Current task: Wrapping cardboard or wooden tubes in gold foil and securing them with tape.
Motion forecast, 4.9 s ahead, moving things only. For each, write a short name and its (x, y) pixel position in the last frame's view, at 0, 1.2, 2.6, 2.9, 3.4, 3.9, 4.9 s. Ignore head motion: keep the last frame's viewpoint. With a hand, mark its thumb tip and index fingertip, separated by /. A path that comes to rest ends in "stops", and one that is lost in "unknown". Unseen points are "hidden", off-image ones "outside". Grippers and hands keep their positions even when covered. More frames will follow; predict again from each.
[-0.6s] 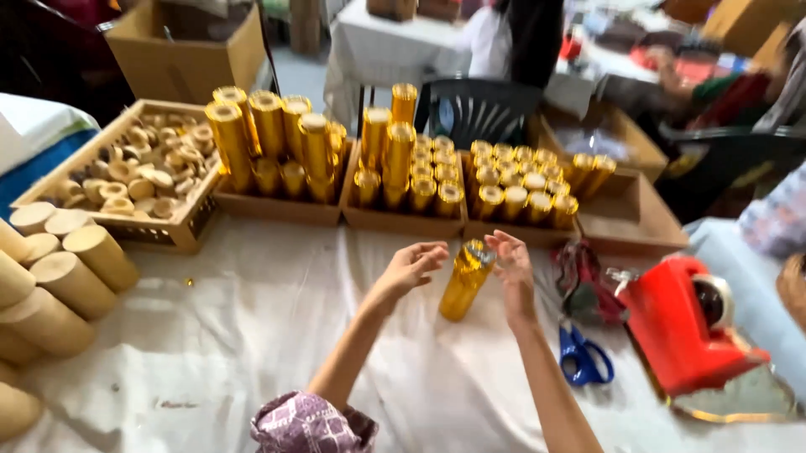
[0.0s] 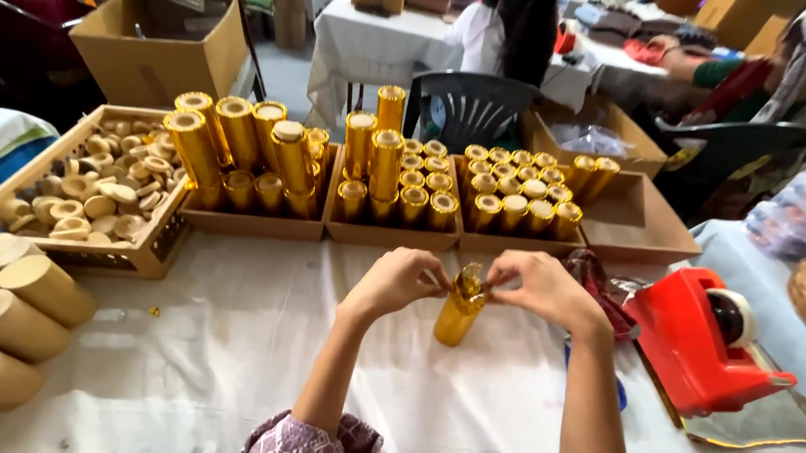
left hand: (443, 295)/(445, 284) (461, 300)/(449, 264) (461, 304)/(454, 269) (463, 301)/(445, 270) (453, 275)/(446, 258) (458, 295)/(448, 257) (459, 302)/(448, 267)
right hand: (495, 298)/(493, 286) (473, 297)/(468, 279) (471, 301)/(465, 297) (469, 307)/(458, 277) (464, 306)/(456, 289) (466, 306)/(458, 290) (459, 290)/(459, 288)

